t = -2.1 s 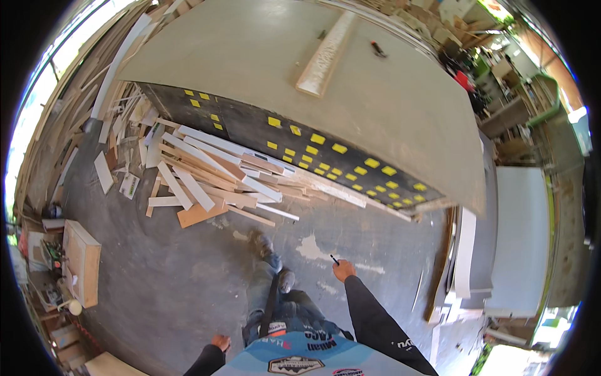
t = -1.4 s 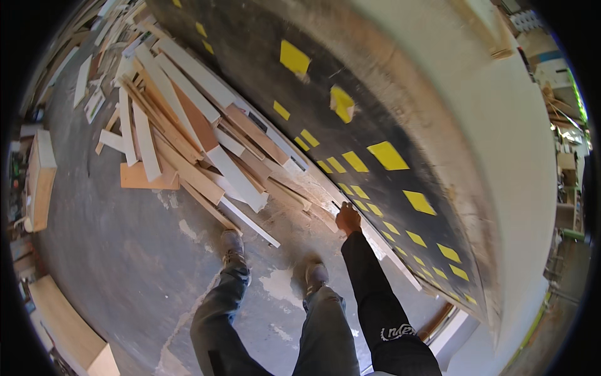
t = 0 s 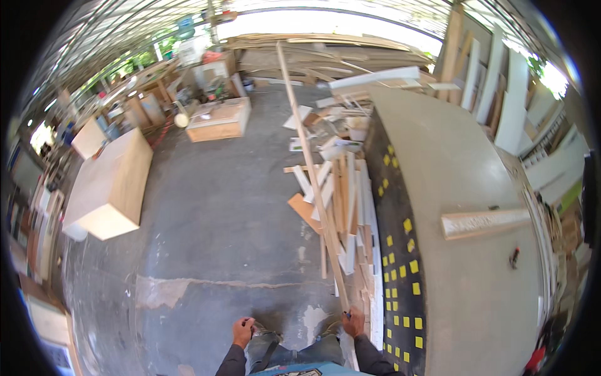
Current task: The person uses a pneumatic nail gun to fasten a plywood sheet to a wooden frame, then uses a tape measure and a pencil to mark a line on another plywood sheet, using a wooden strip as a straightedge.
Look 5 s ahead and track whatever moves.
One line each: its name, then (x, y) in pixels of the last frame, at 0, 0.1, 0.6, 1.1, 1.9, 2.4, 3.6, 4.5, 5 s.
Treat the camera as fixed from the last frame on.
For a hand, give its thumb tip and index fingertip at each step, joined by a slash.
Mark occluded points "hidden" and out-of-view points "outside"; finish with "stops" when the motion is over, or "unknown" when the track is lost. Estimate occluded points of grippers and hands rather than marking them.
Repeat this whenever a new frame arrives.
long thin wooden strip: (329, 240) (304, 218) (181, 196) (115, 236) (89, 194) (93, 189) (97, 200) (94, 192) (92, 200)
black and yellow tape measure: (251, 328) (240, 331) (141, 287) (89, 253) (97, 257) (101, 233) (100, 240) (101, 240) (98, 234)
blue pencil: (347, 315) (332, 299) (221, 244) (154, 218) (104, 190) (110, 195) (102, 193) stops
left hand: (252, 320)/(254, 323) (238, 321)/(242, 323) (135, 273)/(141, 274) (81, 249)/(84, 245) (90, 257)/(92, 256) (94, 234)/(97, 234) (94, 240)/(97, 241) (95, 240)/(99, 241) (94, 235)/(96, 235)
right hand: (345, 314)/(346, 311) (329, 298)/(329, 295) (218, 255)/(214, 252) (155, 225)/(155, 226) (106, 188)/(103, 184) (111, 194)/(112, 192) (103, 192)/(102, 187) stops

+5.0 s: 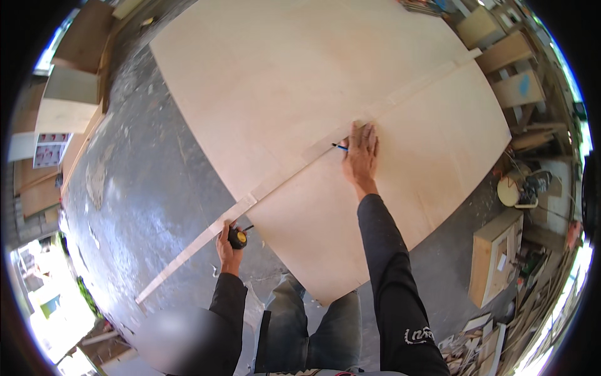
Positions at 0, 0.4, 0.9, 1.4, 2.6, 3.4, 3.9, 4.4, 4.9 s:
long thin wooden strip: (291, 171) (291, 169) (295, 161) (298, 163) (297, 167) (298, 170) (300, 158) (303, 132) (318, 110)
black and yellow tape measure: (238, 238) (241, 236) (243, 231) (244, 233) (246, 231) (244, 233) (219, 229) (247, 124) (275, 122)
blue pencil: (340, 147) (346, 144) (350, 134) (350, 137) (348, 140) (345, 144) (339, 145) (324, 149) hidden
left hand: (223, 224)/(230, 220) (227, 220)/(233, 217) (229, 214)/(236, 213) (230, 216)/(238, 214) (231, 217)/(236, 215) (228, 220)/(233, 216) (217, 214)/(218, 219) (261, 117)/(253, 112) (387, 93)/(382, 73)
right hand: (343, 141)/(356, 122) (348, 139)/(359, 120) (351, 132)/(361, 115) (352, 133)/(362, 114) (350, 135)/(361, 116) (348, 138)/(358, 119) (344, 140)/(354, 122) (328, 144)/(334, 123) (345, 148)/(347, 126)

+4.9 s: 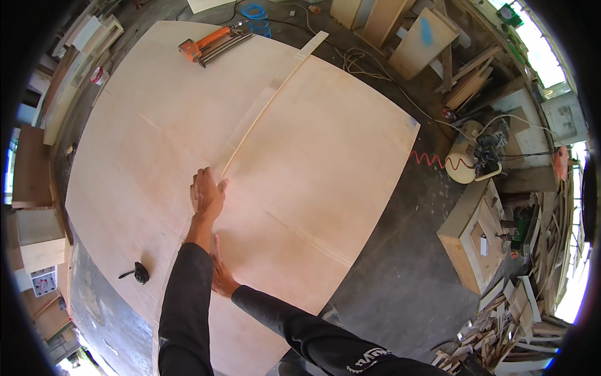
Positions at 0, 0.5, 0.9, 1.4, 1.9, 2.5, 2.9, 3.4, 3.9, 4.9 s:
long thin wooden strip: (202, 209) (201, 208) (207, 207) (206, 209) (217, 207) (228, 204) stops
blue pencil: hidden hidden hidden hidden hidden (304, 204) (278, 144) (332, 89) (331, 68) (242, 179)
left hand: (223, 183)/(209, 165) (221, 186)/(214, 171) (226, 185)/(218, 171) (225, 187)/(216, 172) (232, 189)/(235, 163) (248, 170)/(245, 153) (252, 171)/(248, 162) (231, 170)/(240, 156) (228, 175)/(241, 152) (226, 170)/(240, 150)
right hand: (194, 274)/(189, 252) (192, 273)/(185, 254) (197, 268)/(193, 249) (194, 274)/(186, 257) (207, 266)/(199, 253) (295, 197)/(288, 189) (261, 142)/(262, 136) (337, 85)/(330, 87) (327, 66)/(328, 65) (241, 190)/(242, 173)

